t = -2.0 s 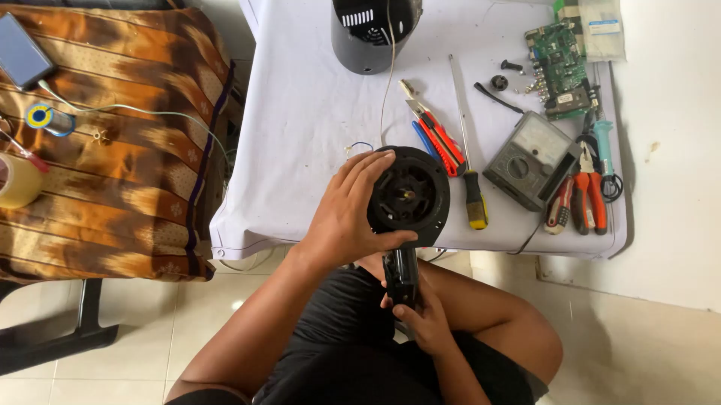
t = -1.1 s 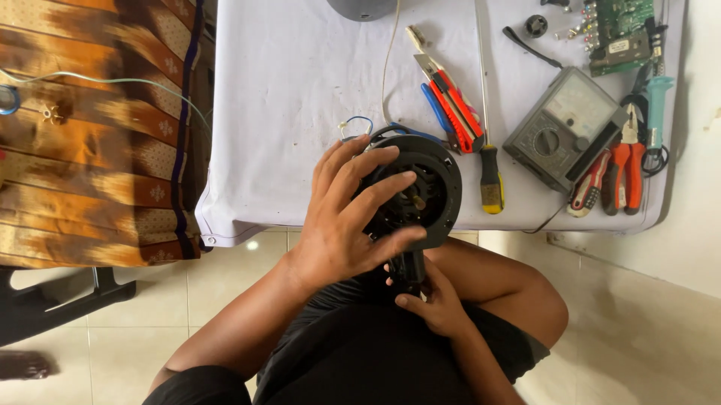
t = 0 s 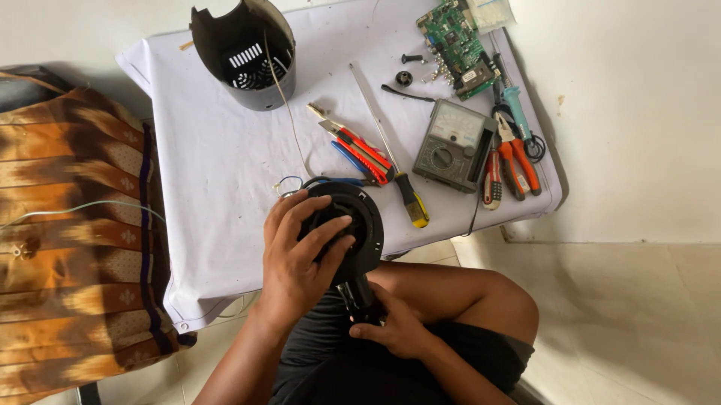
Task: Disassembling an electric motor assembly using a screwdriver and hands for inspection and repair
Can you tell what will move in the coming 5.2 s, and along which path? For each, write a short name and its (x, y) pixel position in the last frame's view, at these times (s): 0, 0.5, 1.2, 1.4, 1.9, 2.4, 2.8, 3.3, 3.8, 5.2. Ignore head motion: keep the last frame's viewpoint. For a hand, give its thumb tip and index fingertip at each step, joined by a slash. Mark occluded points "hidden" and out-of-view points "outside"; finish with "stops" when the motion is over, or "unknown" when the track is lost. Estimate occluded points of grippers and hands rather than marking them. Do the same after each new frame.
black motor assembly with handle: (344, 241) (340, 220) (333, 216) (332, 216) (335, 215) (331, 213) (331, 213) (327, 213) (330, 215) (322, 235)
left hand: (347, 233)/(345, 220) (337, 201)/(331, 194) (340, 242)/(292, 171) (339, 243)/(294, 171) (346, 243)/(298, 170) (338, 238)/(292, 167) (337, 238)/(291, 168) (333, 226)/(302, 174) (323, 196)/(323, 190) (369, 200)/(374, 195)
right hand: (351, 330)/(352, 285) (357, 305)/(358, 277) (355, 306)/(357, 273) (355, 307)/(357, 277) (351, 307)/(354, 277) (351, 307)/(355, 278) (355, 304)/(360, 267) (356, 303)/(361, 266) (404, 254)/(408, 223) (386, 191)/(382, 187)

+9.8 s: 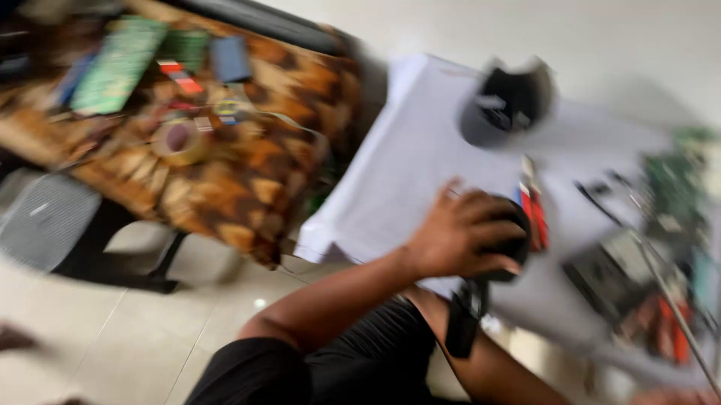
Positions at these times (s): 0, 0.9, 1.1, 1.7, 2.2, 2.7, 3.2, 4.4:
black motor assembly with handle: (484, 253) (494, 241) (493, 242) (489, 238) (490, 239) (489, 243) stops
long screwdriver with yellow and black handle: hidden (672, 374) (666, 362) (665, 311) (660, 238) (641, 210) (647, 200) (655, 207)
small silver screw: hidden (519, 243) (514, 239) (507, 217) (512, 198) hidden hidden hidden
left hand: (515, 268)/(522, 230) (487, 262)/(501, 200) (485, 263)/(499, 196) (490, 261)/(496, 194) (489, 262)/(495, 194) stops

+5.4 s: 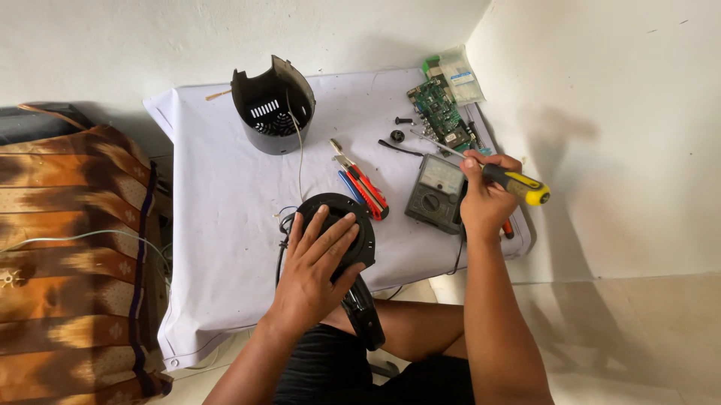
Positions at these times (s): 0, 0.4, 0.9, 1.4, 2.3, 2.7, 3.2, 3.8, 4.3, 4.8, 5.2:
long screwdriver with yellow and black handle: (482, 166) (483, 158) (488, 161) (558, 226) (548, 259) (552, 250) (536, 253) (483, 256) (447, 243) (440, 248) (444, 249)
small silver screw: hidden hidden hidden (380, 184) (372, 224) (377, 234) (384, 238) (342, 250) (323, 243) (316, 250) (320, 249)
left hand: (361, 260)/(358, 225) (342, 231)/(358, 222) (349, 232)/(371, 220) (372, 224)/(357, 187) (378, 227)/(368, 222) (383, 232)/(374, 226) (351, 237)/(363, 206) (349, 287)/(337, 210) (345, 287)/(333, 206) stops
right hand: (472, 156)/(484, 160) (469, 146)/(482, 150) (475, 151)/(489, 155) (554, 219)/(586, 218) (557, 254)/(589, 250) (532, 243)/(562, 235) (534, 249)/(543, 248) (468, 246)/(479, 249) (418, 235)/(427, 237) (391, 247)/(396, 244) (383, 235)/(401, 234)

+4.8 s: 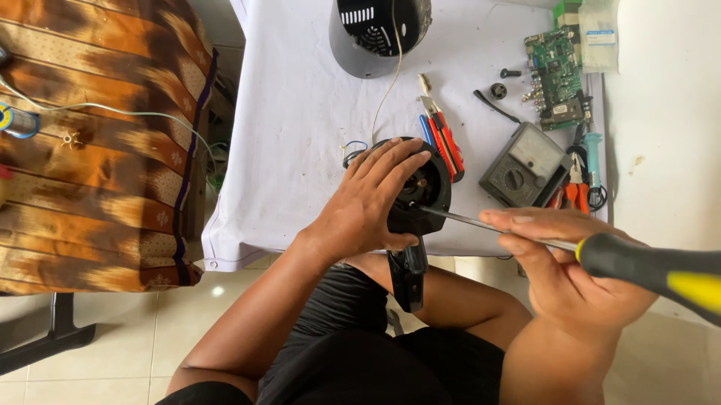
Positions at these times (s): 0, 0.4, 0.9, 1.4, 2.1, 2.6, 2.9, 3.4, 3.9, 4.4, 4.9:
black motor assembly with handle: (408, 205) (411, 204) (410, 205) (408, 206) (422, 206) (406, 218) (424, 213) (433, 215) (410, 204) stops
long screwdriver with yellow and black handle: (580, 250) (587, 253) (577, 227) (591, 246) (542, 248) (582, 215) (596, 200) outside (666, 174) (613, 136) (638, 147)
left hand: (410, 245)/(425, 155) (413, 243)/(427, 154) (412, 243)/(427, 155) (411, 243)/(426, 155) (415, 237)/(434, 160) (415, 219)/(427, 170) (422, 227)/(435, 167) (426, 240)/(440, 161) (410, 241)/(425, 160) stops
right hand: (507, 228)/(518, 227) (506, 212)/(530, 218) (526, 224)/(539, 205) (526, 221)/(543, 217) (508, 243)/(513, 215) (583, 268)/(579, 258) (573, 268)/(586, 219) outside (669, 179)/(698, 182) (602, 130)/(626, 133) (643, 151)/(665, 153)

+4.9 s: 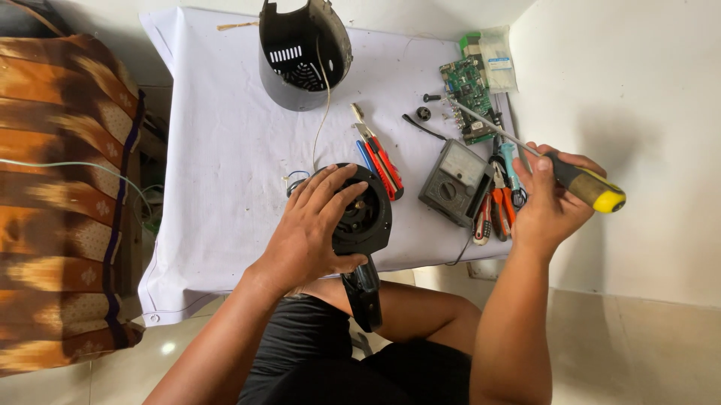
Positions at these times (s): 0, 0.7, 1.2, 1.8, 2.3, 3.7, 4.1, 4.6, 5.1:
black motor assembly with handle: (354, 225) (354, 226) (355, 225) (356, 226) (354, 235) (368, 237) (370, 239) (371, 239) (360, 240)
long screwdriver with yellow and black handle: (539, 156) (535, 177) (526, 180) (522, 179) (560, 212) (526, 260) (500, 249) (503, 250) (518, 254)
left hand: (360, 262)/(363, 185) (360, 262)/(363, 184) (361, 261)/(364, 184) (360, 262)/(363, 184) (383, 224)/(364, 174) (399, 199)/(399, 192) (401, 196)/(398, 193) (401, 186)/(397, 192) (405, 188)/(405, 198)
right hand: (543, 160)/(559, 159) (545, 179)/(563, 180) (533, 184)/(550, 185) (530, 181)/(547, 181) (589, 225)/(605, 222) (580, 286)/(579, 275) (552, 277)/(552, 266) (553, 278)/(554, 267) (560, 279)/(564, 268)

